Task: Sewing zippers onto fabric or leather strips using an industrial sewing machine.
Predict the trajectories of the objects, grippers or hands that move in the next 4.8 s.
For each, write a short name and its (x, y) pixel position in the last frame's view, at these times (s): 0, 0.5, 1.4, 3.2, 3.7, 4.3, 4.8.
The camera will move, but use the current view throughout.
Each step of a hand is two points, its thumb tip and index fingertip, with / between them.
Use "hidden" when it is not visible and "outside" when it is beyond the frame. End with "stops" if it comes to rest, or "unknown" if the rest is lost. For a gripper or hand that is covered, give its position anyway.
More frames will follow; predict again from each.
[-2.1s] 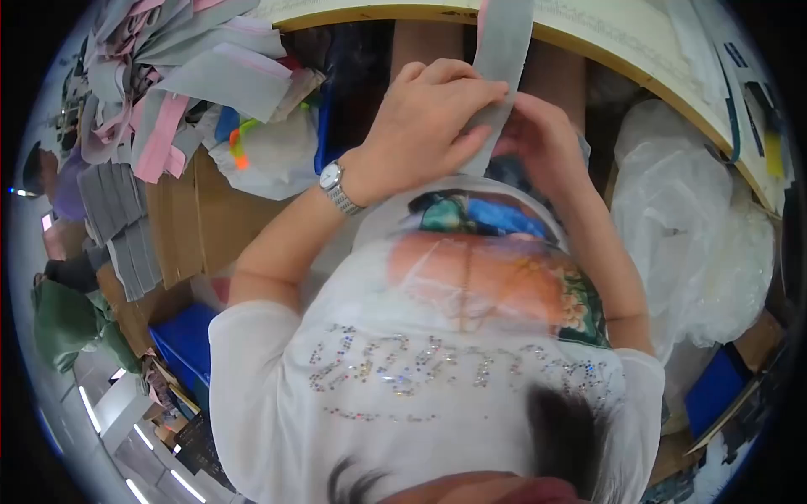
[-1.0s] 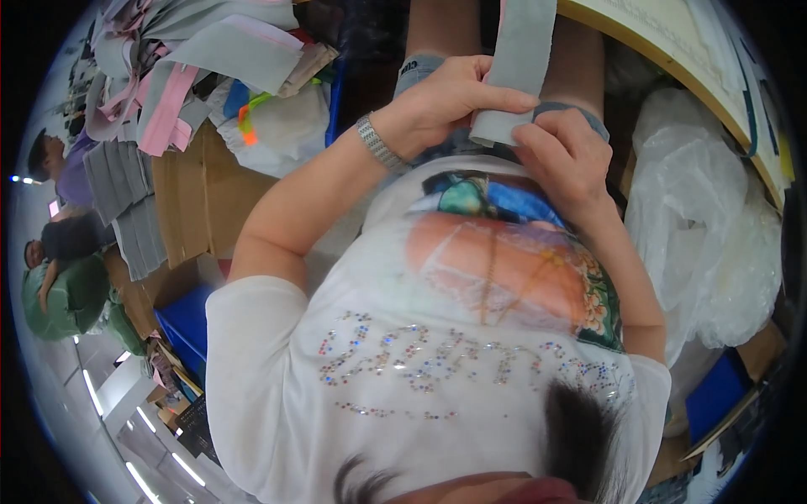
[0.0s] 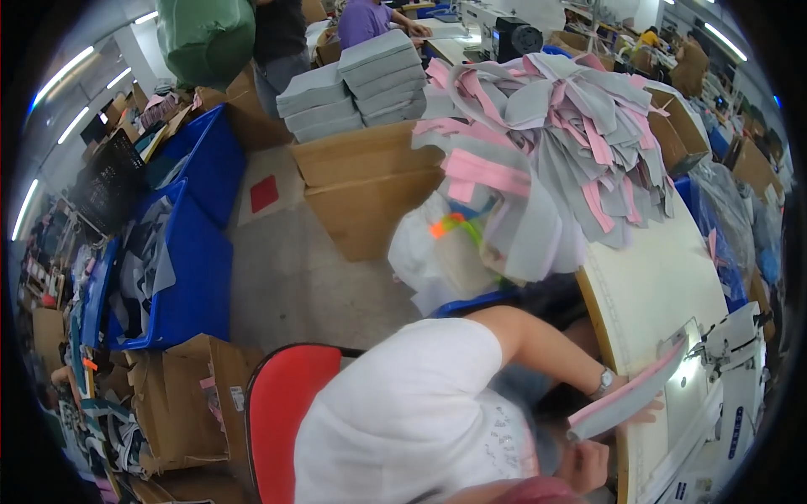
grey fabric strip with pink zipper: (628, 397) (619, 413) (615, 395) (621, 383) (625, 385) (624, 385) (636, 383)
left hand: (619, 438)/(647, 420) (623, 415)/(649, 398) (579, 409)/(580, 410) (650, 374)/(656, 364) (643, 380)/(654, 377) (641, 382)/(655, 373) (660, 373)/(663, 372)
right hand: (569, 445)/(582, 437) (554, 456)/(559, 456) (529, 437)/(534, 441) (526, 421)/(526, 423) (527, 425)/(528, 426) (526, 427)/(528, 424) (541, 429)/(545, 427)

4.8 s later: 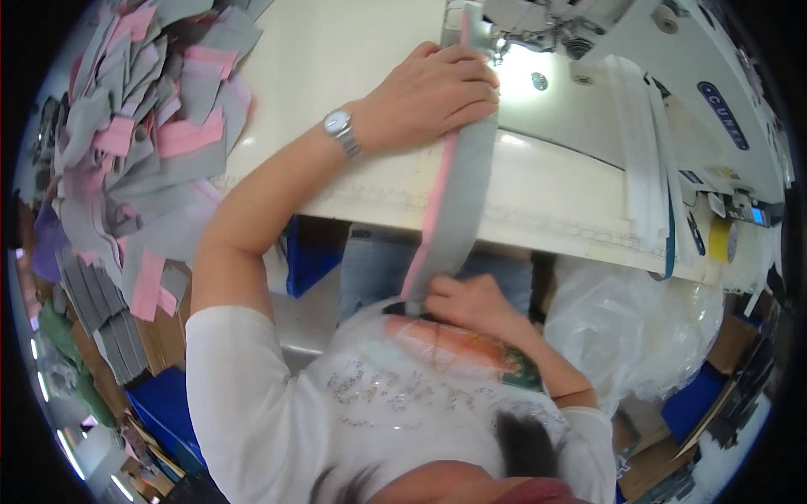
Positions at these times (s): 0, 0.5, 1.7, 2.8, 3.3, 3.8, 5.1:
grey fabric strip with pink zipper: (468, 157) (471, 167) (452, 219) (470, 187) (477, 148) (482, 92) (486, 96)
left hand: (484, 111)/(490, 98) (344, 194)/(356, 181) (448, 249)/(460, 220) (441, 199)/(463, 190) (453, 196)/(467, 184) (461, 182)/(474, 160) (462, 198)/(469, 164)
right hand: (439, 314)/(440, 311) (437, 302)/(446, 304) (476, 321)/(475, 318) (421, 327)/(431, 329) (432, 330)/(441, 330) (457, 309)/(465, 308) (462, 270)/(467, 265)

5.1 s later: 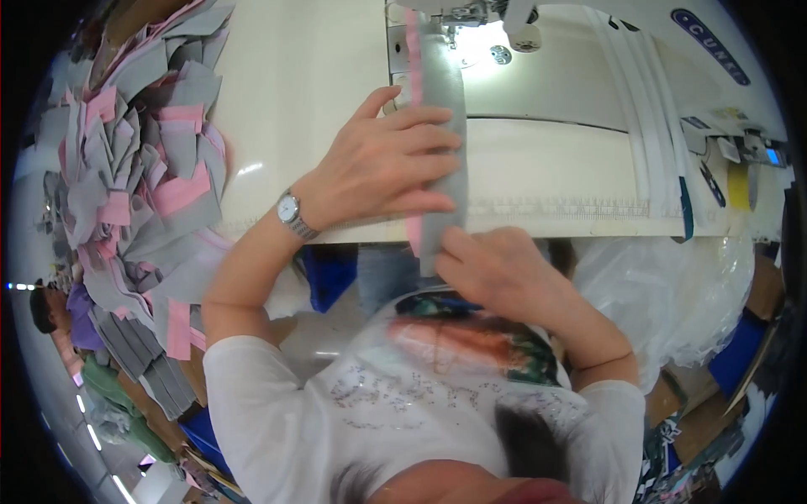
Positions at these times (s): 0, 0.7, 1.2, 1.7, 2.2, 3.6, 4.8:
grey fabric strip with pink zipper: (439, 94) (420, 37) (428, 143) (442, 141) (403, 37) (440, 131) (419, 33)
left hand: (444, 204)/(443, 167) (439, 134)/(448, 107) (443, 114)/(445, 101) (455, 111)/(455, 101) (446, 110)/(452, 96) (431, 280)/(416, 271) (431, 158)/(434, 154)
right hand: (457, 275)/(460, 270) (468, 198)/(472, 195) (462, 171)/(467, 169) (477, 170)/(473, 162) (473, 170)/(470, 161) (444, 295)/(434, 272) (512, 179)/(505, 162)

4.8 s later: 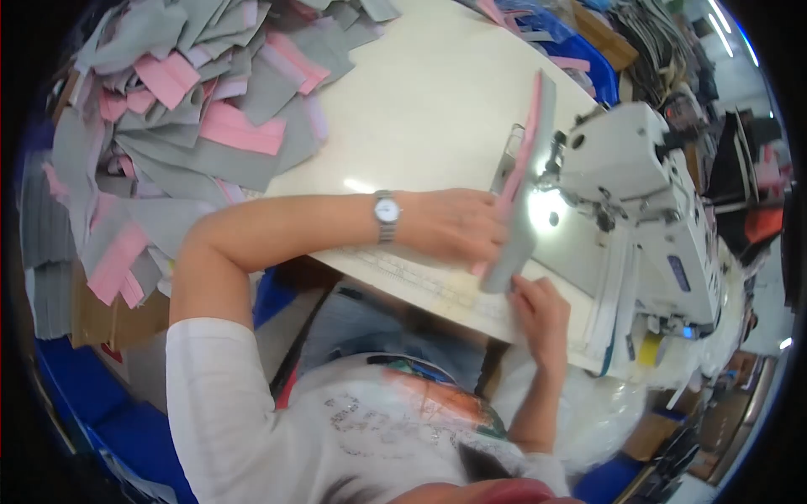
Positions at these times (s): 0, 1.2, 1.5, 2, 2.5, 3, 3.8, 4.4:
grey fabric strip with pink zipper: (530, 170) (525, 188) (528, 186) (527, 175) stops
left hand: (481, 256)/(485, 255) (529, 160)/(525, 156) (484, 231)/(496, 229) (514, 235)/(509, 232) (516, 241)/(517, 238) (515, 233)/(512, 232) (515, 235)/(512, 232) (520, 228)/(515, 228)
right hand: (515, 295)/(517, 281) (526, 291)/(525, 283) (525, 292)/(524, 280) (530, 292)/(547, 278) (533, 268)/(539, 248) (536, 234)/(533, 218) stops

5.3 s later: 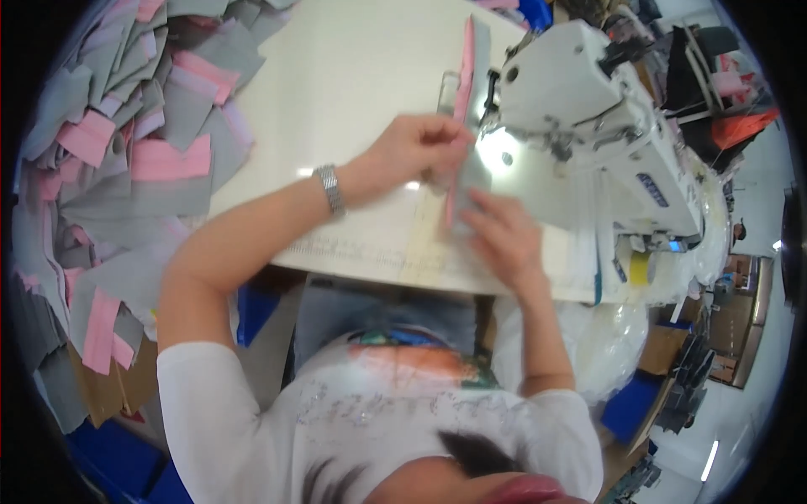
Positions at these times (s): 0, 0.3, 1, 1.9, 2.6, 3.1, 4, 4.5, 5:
small pink fabric tab: (464, 139) (465, 146) (465, 158) (472, 169) (469, 170) (469, 170) (466, 169) (475, 179) (469, 177)
left hand: (461, 151)/(471, 147) (468, 150)/(478, 143) (465, 166)/(477, 159) (462, 169)/(471, 165) (461, 171)/(471, 166) (462, 168)/(472, 163) (461, 171)/(473, 168) (465, 179)/(476, 173) (477, 189)/(487, 172)
right hand: (475, 240)/(467, 216) (504, 187)/(508, 171) (483, 179)/(480, 181) (482, 175)/(480, 177) (479, 176)/(477, 180) (475, 176)/(474, 179) (471, 181)/(472, 179) (477, 185)/(481, 182) (493, 190)/(498, 185)

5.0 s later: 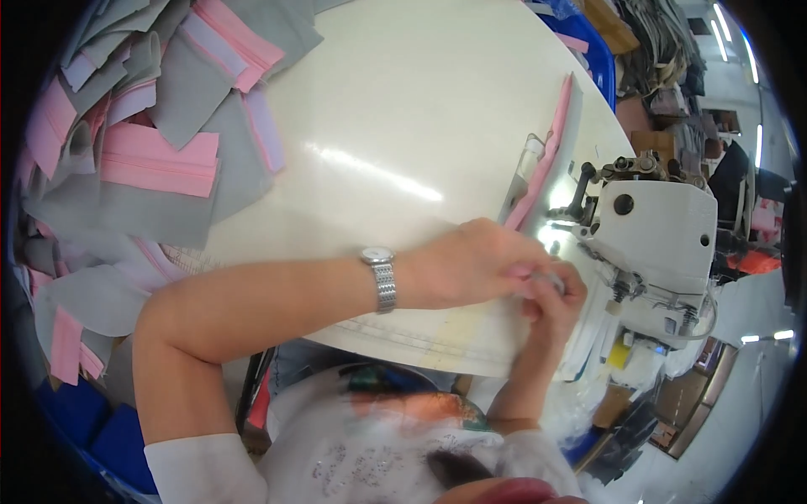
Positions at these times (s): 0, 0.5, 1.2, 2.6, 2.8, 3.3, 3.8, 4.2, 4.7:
small pink fabric tab: (522, 270) (514, 249) (515, 258) (506, 263) (507, 265) (509, 267) (507, 258) (511, 253) (507, 257)
left hand: (527, 288)/(541, 270) (515, 267)/(527, 255) (507, 273)/(525, 247) (496, 269)/(523, 247) (501, 271)/(528, 249) (499, 272)/(527, 250) (495, 273)/(530, 247) (498, 269)/(531, 238) (491, 265)/(529, 236)
right hand: (533, 279)/(537, 271) (530, 262)/(528, 254) (509, 272)/(521, 255) (505, 274)/(519, 264) (508, 279)/(520, 266) (504, 280)/(515, 264) (504, 273)/(513, 259) (507, 269)/(515, 256) (507, 269)/(517, 254)

